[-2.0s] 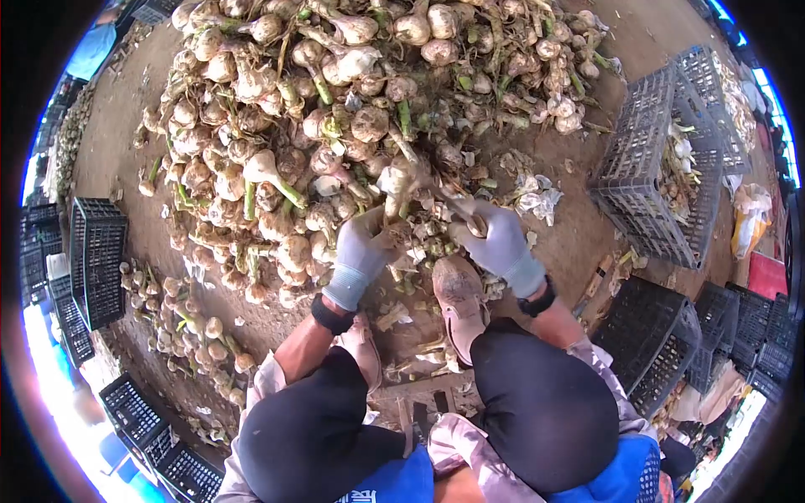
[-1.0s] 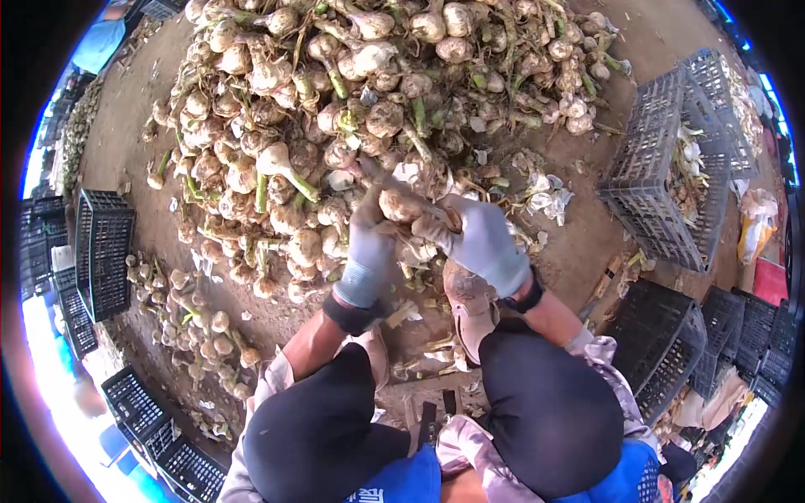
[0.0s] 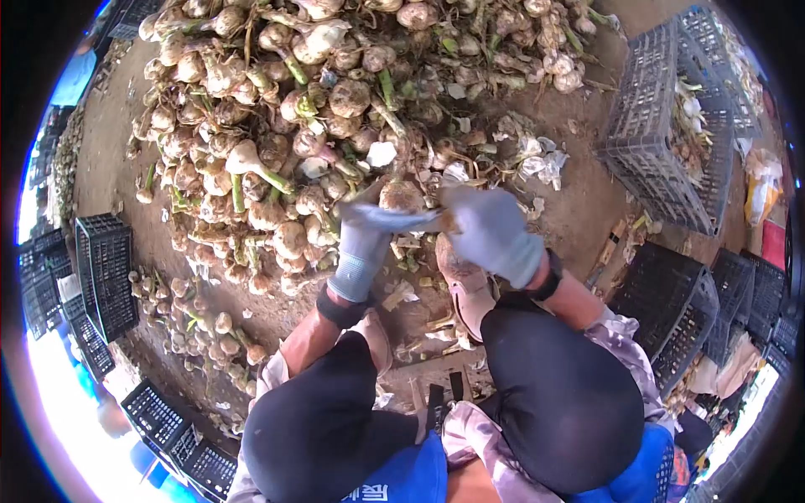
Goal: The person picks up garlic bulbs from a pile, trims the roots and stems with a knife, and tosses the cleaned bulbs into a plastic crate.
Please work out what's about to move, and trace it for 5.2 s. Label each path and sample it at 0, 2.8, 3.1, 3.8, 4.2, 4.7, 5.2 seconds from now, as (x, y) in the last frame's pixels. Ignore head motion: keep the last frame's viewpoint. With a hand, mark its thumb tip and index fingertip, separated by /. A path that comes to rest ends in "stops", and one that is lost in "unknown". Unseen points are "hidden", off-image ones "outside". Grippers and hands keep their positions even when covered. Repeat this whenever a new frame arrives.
curved knife: (395, 220) (363, 213) (424, 172) (434, 140) (488, 147) (477, 57) (416, 208)
garlic bulb: hidden (377, 191) (378, 211) (384, 190) (260, 187) hidden hidden
garlic bulb: (377, 59) (377, 59) (377, 59) (377, 59) (377, 59) (405, 79) (344, 177)
left hand: (392, 209)/(391, 179) (385, 217)/(391, 193) (385, 218)/(385, 188) (392, 187)/(399, 171) (273, 165)/(252, 157) (320, 218)/(337, 206) (364, 199)/(372, 170)
right hand: (453, 216)/(455, 197) (423, 210)/(418, 189) (464, 188)/(455, 163) (431, 188)/(427, 178) (489, 159)/(497, 140) (445, 90)/(443, 85) (408, 228)/(404, 201)

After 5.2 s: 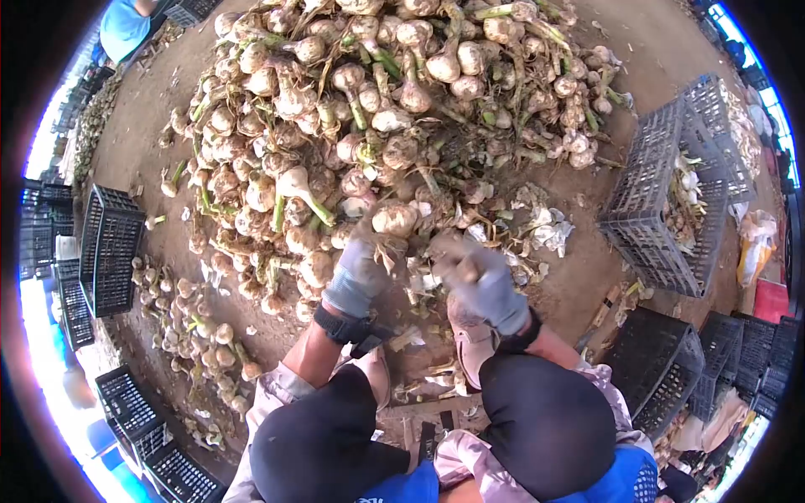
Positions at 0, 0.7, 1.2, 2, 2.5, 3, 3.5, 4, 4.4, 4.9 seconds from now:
curved knife: (450, 258) (410, 261) (460, 230) (459, 222) (481, 174) (455, 236) (411, 269) (440, 273) (525, 235) (481, 210)
garlic bulb: (394, 221) (420, 242) (423, 261) (430, 246) (179, 282) hidden hidden hidden hidden hidden
garlic bulb: hidden hidden hidden hidden (472, 194) (434, 233) (431, 252) (450, 259) (434, 274) (441, 258)
left hand: (405, 244)/(415, 220) (418, 261)/(422, 241) (436, 262)/(440, 242) (437, 236)/(437, 226) (212, 260)/(196, 249) (434, 253)/(444, 228) (429, 273)/(439, 252) (445, 277)/(449, 267) (450, 280)/(447, 263) (446, 251)/(445, 229)
right hand: (441, 274)/(442, 251) (460, 261)/(459, 242) (492, 250)/(485, 231) (476, 247)/(476, 228) (475, 191)/(483, 201) (459, 249)/(451, 217) (466, 270)/(461, 245) (468, 275)/(470, 241) (514, 247)/(519, 236) (465, 244)/(455, 246)

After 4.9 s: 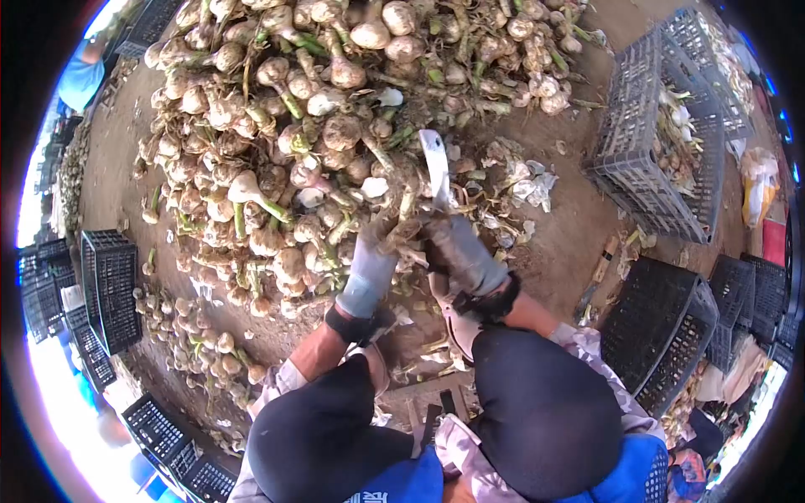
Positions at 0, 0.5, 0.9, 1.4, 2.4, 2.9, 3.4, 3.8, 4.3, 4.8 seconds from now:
curved knife: (438, 176) (475, 178) (465, 174) (391, 226) (385, 257) (444, 177) (419, 210) (369, 269) (367, 256) (356, 257)
garlic bulb: (400, 235) (200, 255) hidden hidden hidden hidden hidden hidden hidden hidden
garlic bulb: hidden hidden (466, 193) (358, 221) (396, 234) (422, 240) (388, 239) (147, 332) hidden hidden
garlic bulb: hidden hidden hidden hidden hidden hidden hidden hidden (354, 235) (379, 241)
left hand: (402, 228)/(401, 204) (213, 241)/(200, 229) (283, 246)/(285, 230) (363, 238)/(351, 214) (389, 262)/(402, 248) (416, 245)/(423, 215) (402, 232)/(394, 221) (153, 309)/(142, 306) (357, 261)/(366, 240) (379, 253)/(384, 242)
right hand: (425, 216)/(417, 220) (474, 201)/(486, 198) (461, 205)/(467, 176) (409, 239)/(422, 213) (438, 240)/(435, 230) (422, 241)/(430, 253) (446, 225)/(447, 208) (404, 270)/(400, 245) (373, 250)/(351, 232) (414, 251)/(407, 235)

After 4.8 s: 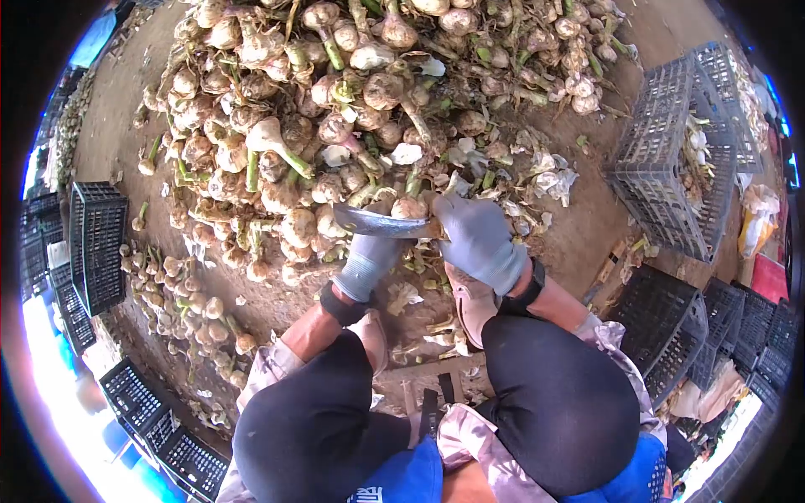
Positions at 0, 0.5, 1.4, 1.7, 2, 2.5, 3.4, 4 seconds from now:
curved knife: (384, 224) (464, 150) (444, 163) (367, 177) (352, 92) (336, 278) (475, 155) (446, 140)
garlic bulb: (409, 210) (413, 192) (349, 203) (364, 215) (156, 272) hidden hidden hidden
garlic bulb: hidden hidden hidden hidden hidden (315, 173) (401, 209) (398, 202)
left hand: (407, 223)/(415, 212) (408, 198)/(414, 190) (363, 200)/(354, 175) (369, 206)/(369, 196) (160, 272)/(153, 262) (343, 190)/(350, 166) (414, 211)/(404, 203) (408, 202)/(413, 185)
right hand: (446, 225)/(443, 207) (446, 202)/(444, 196) (449, 185)/(448, 175) (405, 198)/(401, 180) (372, 120)/(392, 93) (371, 227)/(349, 208) (471, 193)/(477, 185) (425, 192)/(422, 197)

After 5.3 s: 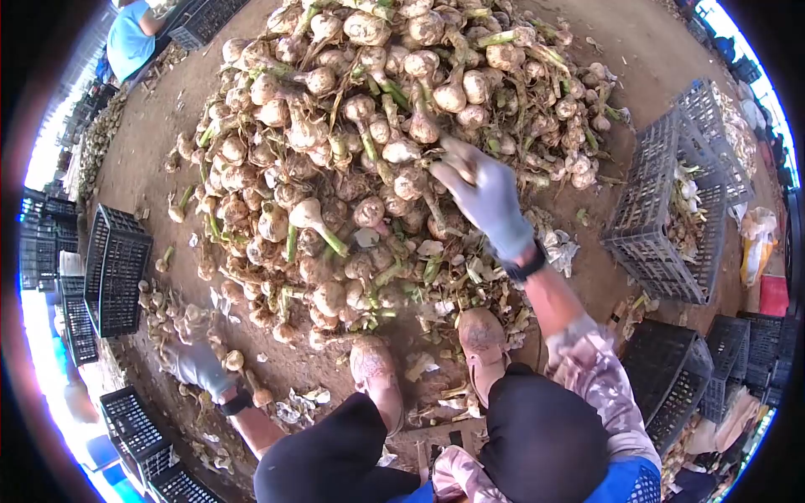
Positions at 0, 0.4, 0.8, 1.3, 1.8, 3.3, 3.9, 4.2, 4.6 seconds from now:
curved knife: (434, 148) (405, 241) (402, 359) (415, 288) (497, 246) (425, 158) (406, 285) (407, 300) (523, 248)
garlic bulb: (410, 184) (416, 213) (407, 236) (434, 270) (441, 302) (200, 325) hidden hidden hidden
whitish garlic bulb: (400, 151) (400, 151) (400, 151) (400, 151) (400, 151) (430, 187) (401, 273) (435, 281) (452, 306)
left hand: (189, 322)/(158, 331) (394, 274)/(408, 263) (409, 272)/(419, 254) (431, 289)/(436, 269) (435, 304)/(442, 281) (205, 315)/(184, 312) (411, 293)/(413, 265) (435, 301)/(435, 274) (451, 312)/(452, 295)
right hand: (441, 173)/(448, 152) (437, 238)/(434, 222) (429, 334)/(425, 325) (469, 293)/(467, 274) (509, 267)/(514, 264) (431, 188)/(445, 170) (448, 291)/(448, 269) (470, 297)/(464, 276) (516, 266)/(513, 253)

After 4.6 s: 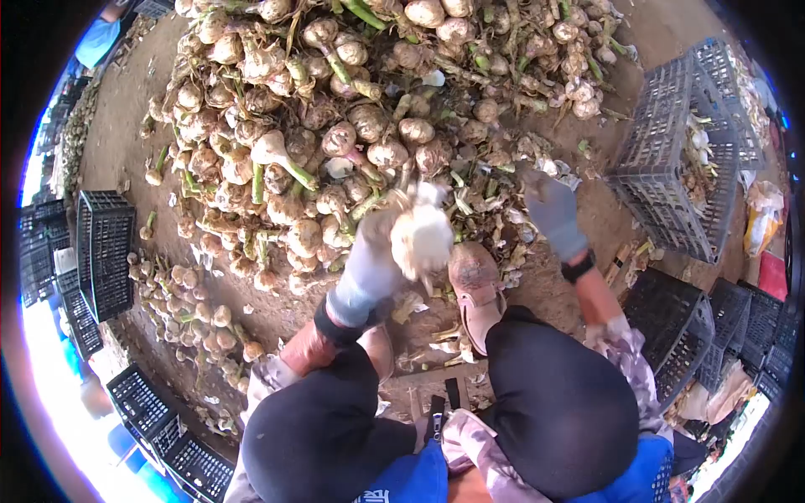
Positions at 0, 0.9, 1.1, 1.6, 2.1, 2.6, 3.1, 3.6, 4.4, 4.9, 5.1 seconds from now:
curved knife: (518, 176) (435, 167) (497, 159) (436, 85) (389, 224) (479, 176) (492, 144) (462, 178) (395, 185) (390, 249) (406, 242)
whitish garlic bulb: (421, 240) (411, 189) (281, 212) hidden hidden hidden hidden hidden hidden hidden hidden
garlic bulb: hidden hidden hidden (447, 117) (403, 209) (428, 251) (400, 203) (378, 200) hidden hidden hidden
garlic bulb: hidden hidden hidden hidden hidden hidden hidden hidden (371, 206) (414, 224) (417, 222)
left hand: (431, 247)/(431, 228) (415, 181)/(410, 171) (280, 195)/(282, 189) (305, 220)/(322, 196) (406, 238)/(416, 220) (436, 251)/(426, 235) (404, 205)/(402, 171) (351, 192)/(354, 169) (386, 226)/(384, 189) (410, 246)/(416, 219) (419, 245)/(426, 224)
right hand: (510, 196)/(507, 181) (468, 192)/(463, 168) (490, 181)/(494, 164) (442, 135)/(441, 104) (446, 234)/(440, 207) (507, 200)/(507, 191) (450, 199)/(444, 207) (480, 195)/(476, 174) (406, 228)/(425, 209) (456, 249)/(447, 214) (460, 231)/(454, 211)

